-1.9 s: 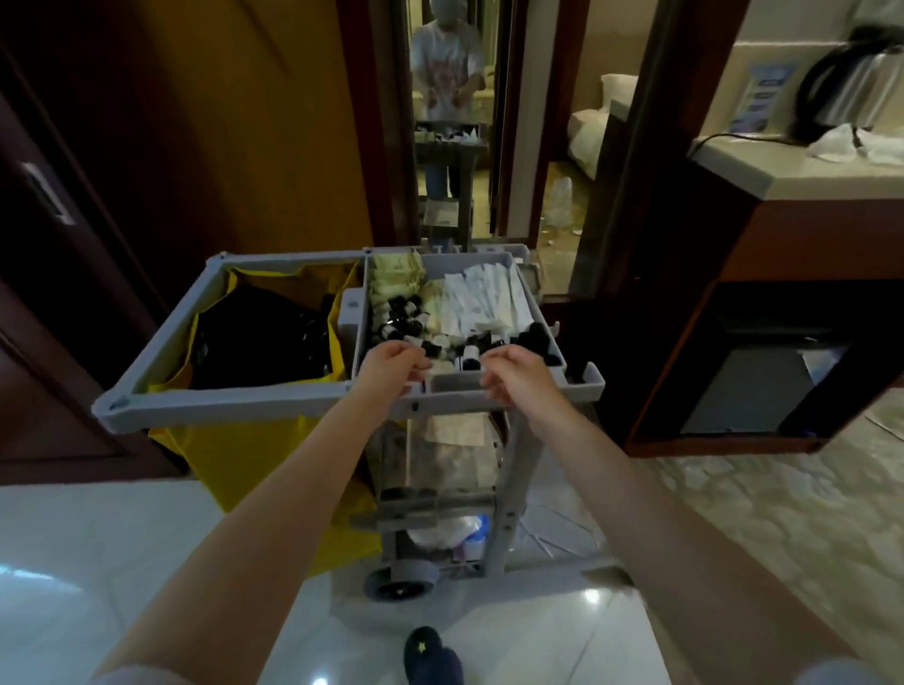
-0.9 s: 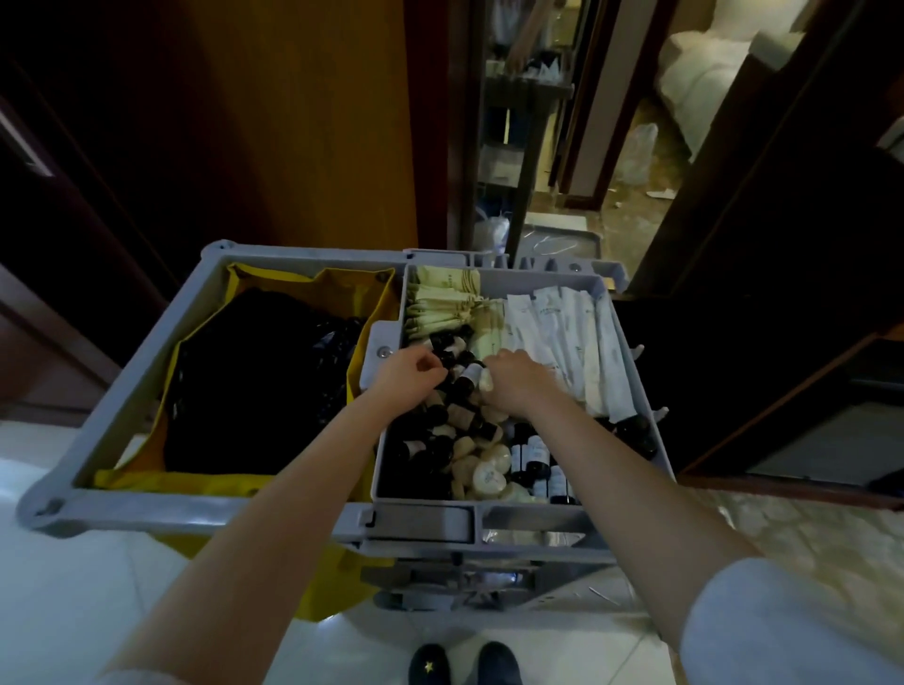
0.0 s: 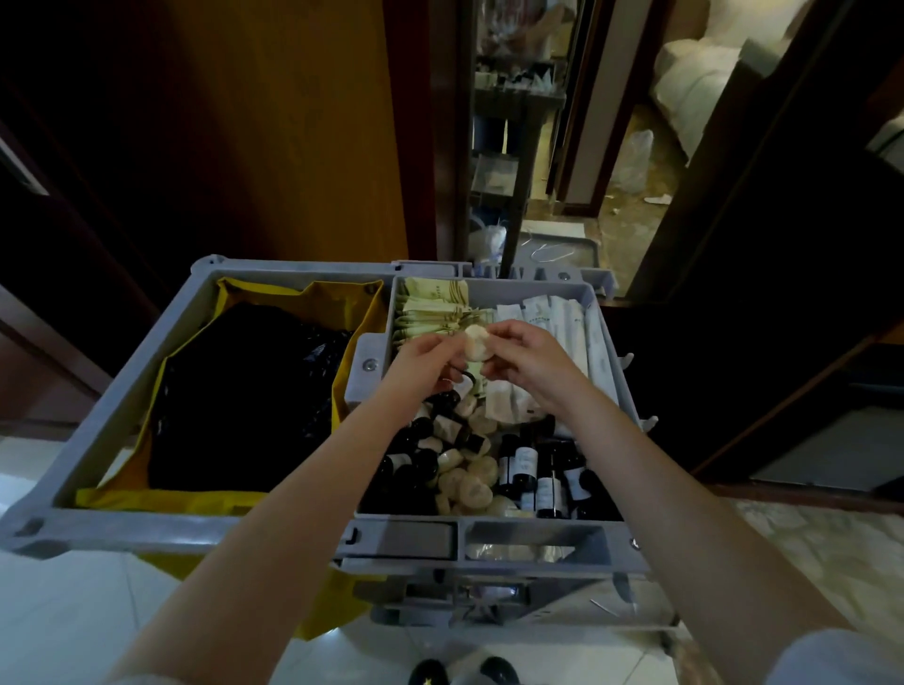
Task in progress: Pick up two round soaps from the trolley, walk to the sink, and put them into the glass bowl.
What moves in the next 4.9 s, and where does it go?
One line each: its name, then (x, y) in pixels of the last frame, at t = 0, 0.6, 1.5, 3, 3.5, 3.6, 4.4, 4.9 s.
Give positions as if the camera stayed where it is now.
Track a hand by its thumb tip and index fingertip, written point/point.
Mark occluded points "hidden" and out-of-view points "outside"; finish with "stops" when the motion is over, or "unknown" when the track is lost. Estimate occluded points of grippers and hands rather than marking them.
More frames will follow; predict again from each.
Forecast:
round cream wrapped soap: (477, 342) (425, 354) (426, 364) outside hidden hidden hidden hidden
round cream wrapped soap: hidden (494, 399) (480, 401) (314, 671) hidden hidden hidden hidden
left hand: (462, 334)/(465, 356) (418, 341)/(419, 362) (418, 352)/(418, 368) outside unknown
right hand: (484, 341)/(481, 338) (484, 400)/(477, 384) (481, 412)/(485, 397) (305, 673)/(293, 669) unknown

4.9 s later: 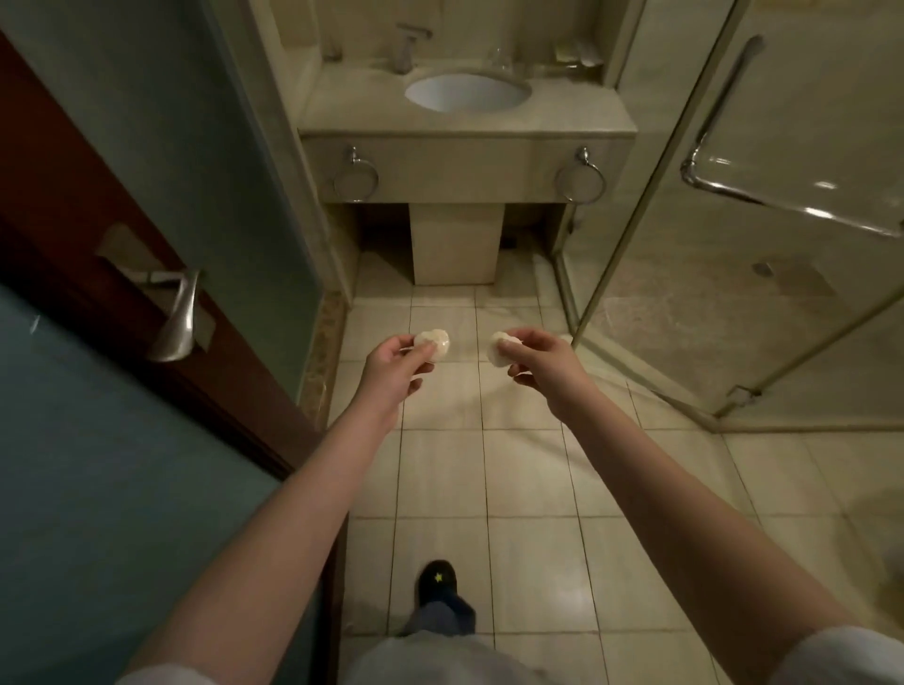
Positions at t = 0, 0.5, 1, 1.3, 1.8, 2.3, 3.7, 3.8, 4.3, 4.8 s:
round cream wrapped soap: (432, 345) (429, 168) (435, 58) (447, 25) (478, 6) (494, 25) (498, 48) (498, 33) (498, 13) (493, 24)
round cream wrapped soap: (503, 347) (469, 167) (471, 56) (481, 33) (501, 6) (513, 20) (510, 44) (511, 41) (512, 33) (512, 25)
left hand: (432, 343)/(427, 337) (430, 168)/(427, 165) (435, 61)/(434, 56) (446, 26)/(445, 24) (476, 9)/(476, 5) (493, 24)/(488, 25) (502, 49)/(498, 47) (503, 33)/(497, 34) (495, 9)/(503, 15) (491, 25)/(492, 25)
right hand: (498, 342)/(499, 340) (468, 170)/(473, 169) (470, 61)/(471, 59) (479, 37)/(480, 32) (500, 12)/(505, 8) (512, 26)/(515, 22) (509, 50)/(509, 44) (509, 46)/(509, 39) (496, 20)/(498, 11) (502, 25)/(502, 15)

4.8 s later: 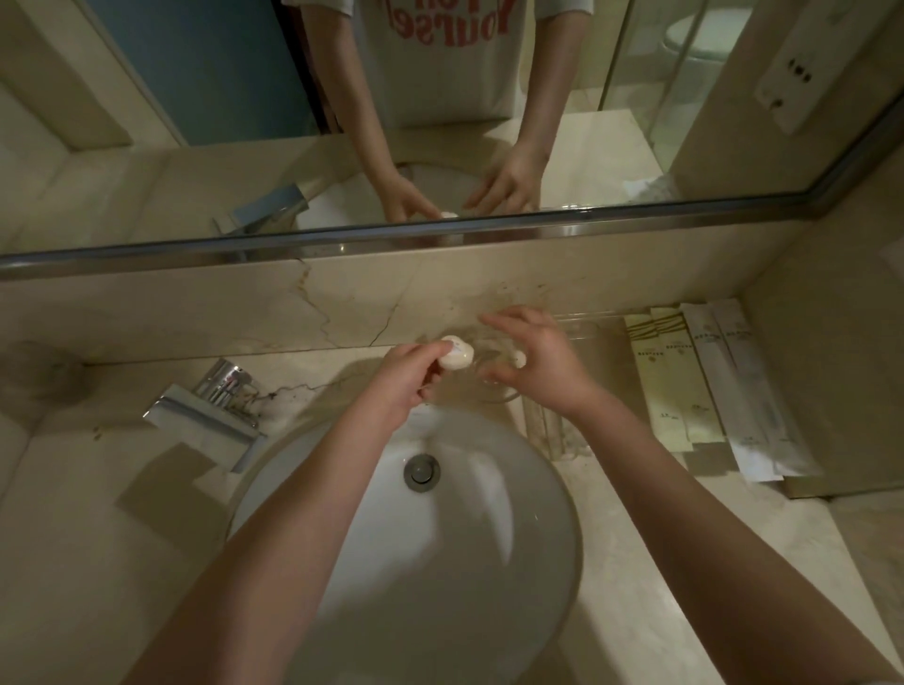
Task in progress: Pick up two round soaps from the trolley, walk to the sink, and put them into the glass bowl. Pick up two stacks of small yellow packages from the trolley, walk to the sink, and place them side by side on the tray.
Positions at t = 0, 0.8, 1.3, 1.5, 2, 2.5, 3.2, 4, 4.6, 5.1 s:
round cream wrapped soap: (456, 353) (478, 363) (481, 366) (480, 365) (484, 371) (484, 371) (484, 371) hidden hidden hidden
left hand: (450, 350)/(454, 354) (484, 364)/(465, 347) (480, 380)/(473, 354) (486, 380)/(474, 345) (471, 365)/(467, 361) (333, 443)/(331, 453) outside unknown
right hand: (482, 366)/(482, 318) (506, 380)/(508, 341) (510, 375)/(507, 337) (511, 377)/(511, 337) (511, 374)/(520, 360) (403, 464)/(402, 472) outside unknown

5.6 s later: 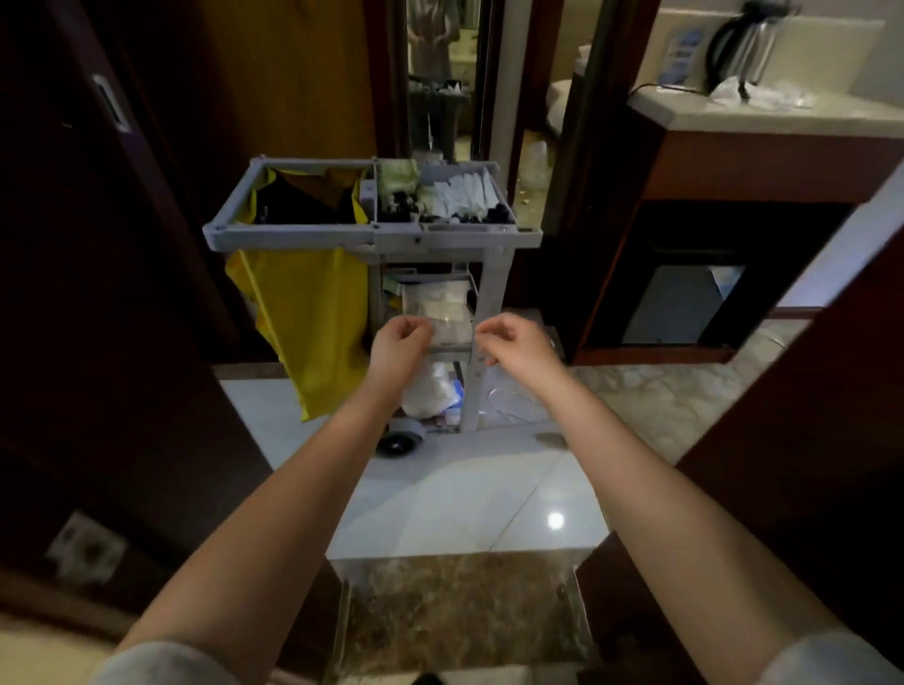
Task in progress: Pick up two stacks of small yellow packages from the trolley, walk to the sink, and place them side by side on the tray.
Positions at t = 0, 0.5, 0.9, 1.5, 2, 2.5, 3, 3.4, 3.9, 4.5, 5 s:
small yellow striped packets: hidden hidden hidden (398, 163) (400, 141) (374, 152) (359, 156) (373, 152) (456, 163) (615, 226) (687, 327)
small yellow striped packets: hidden hidden hidden hidden hidden hidden hidden (412, 142) (496, 159) (647, 243) (695, 363)
left hand: (428, 323)/(431, 326) (412, 193)/(415, 195) (401, 162)/(402, 168) (379, 151)/(378, 157) (378, 143)/(374, 151) (370, 141)/(373, 145) (355, 143)/(357, 148) (371, 139)/(374, 144) (458, 147)/(461, 156) (624, 213)/(627, 222) (709, 321)/(707, 325)
right hand: (476, 339)/(474, 333) (444, 205)/(444, 204) (433, 182)/(434, 183) (407, 172)/(408, 158) (407, 141)/(406, 148) (403, 139)/(400, 142) (404, 161)/(405, 166) (422, 138)/(419, 144) (505, 160)/(497, 157) (661, 248)/(654, 241) (701, 377)/(689, 364)

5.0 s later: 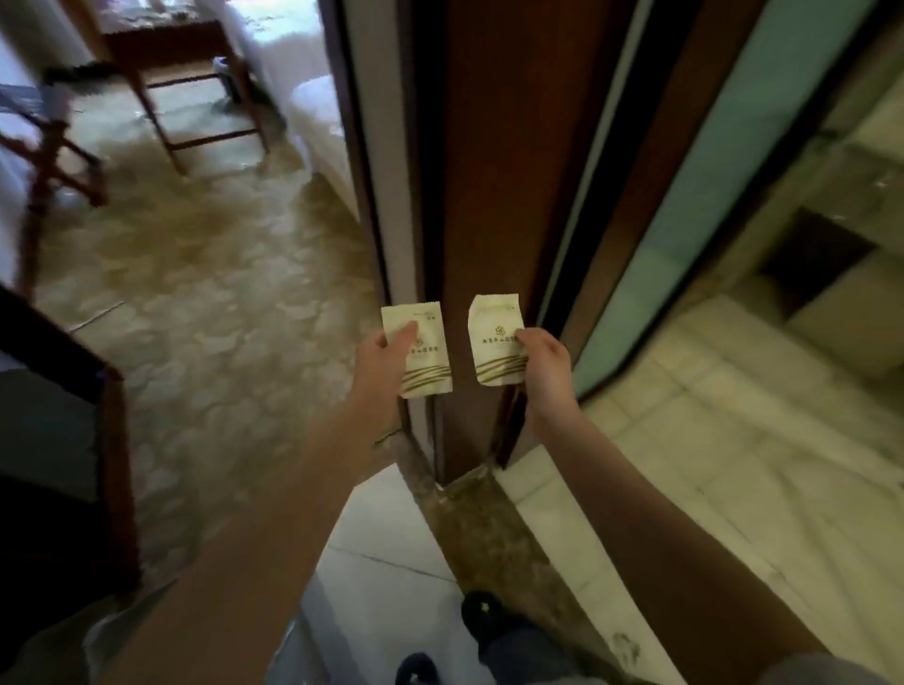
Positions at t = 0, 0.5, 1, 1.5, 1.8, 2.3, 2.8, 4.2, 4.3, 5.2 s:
small yellow striped packets: (418, 349) (733, 327) outside outside outside outside outside outside stops
small yellow striped packets: (497, 339) (831, 350) outside outside outside outside outside outside stops
left hand: (415, 325)/(420, 328) (758, 303)/(761, 309) outside outside outside outside outside outside outside outside
right hand: (518, 334)/(509, 342) (861, 358)/(858, 358) outside outside outside outside outside outside outside outside

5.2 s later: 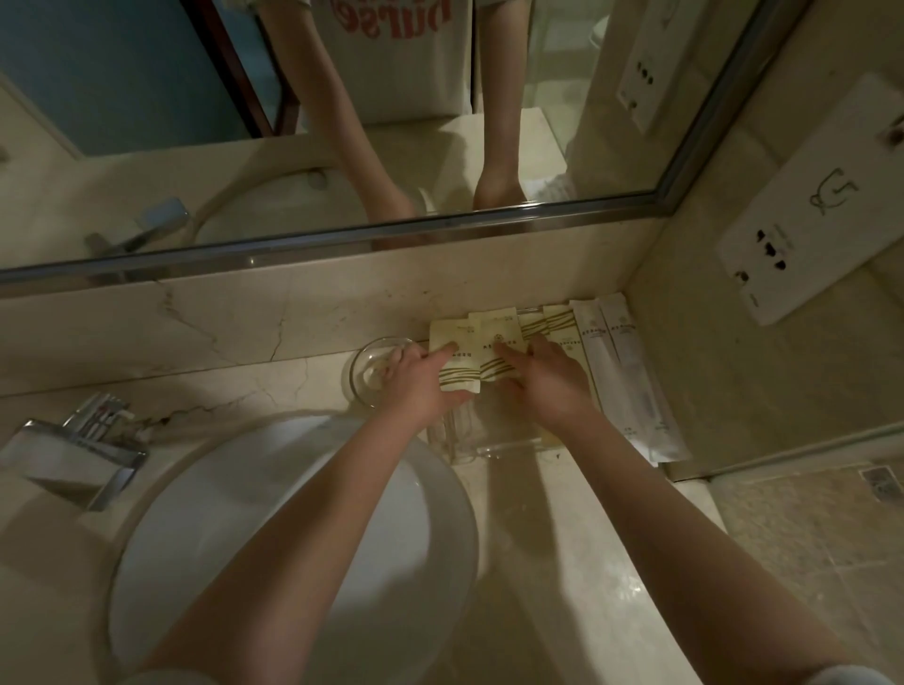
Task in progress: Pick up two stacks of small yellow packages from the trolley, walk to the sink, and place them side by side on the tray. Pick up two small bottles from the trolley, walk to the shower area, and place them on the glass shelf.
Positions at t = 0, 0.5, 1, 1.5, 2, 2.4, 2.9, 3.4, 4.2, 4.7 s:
left hand: (473, 388)/(451, 338) (474, 383)/(446, 337) (467, 371)/(434, 329) (393, 358)/(399, 368) (370, 413)/(371, 419) (375, 432)/(375, 440) (489, 641)/(480, 662) unknown
right hand: (502, 377)/(497, 335) (504, 375)/(495, 337) (502, 374)/(499, 335) (489, 371)/(489, 387) (459, 424)/(449, 427) (453, 443)/(449, 456) outside/(546, 672) unknown

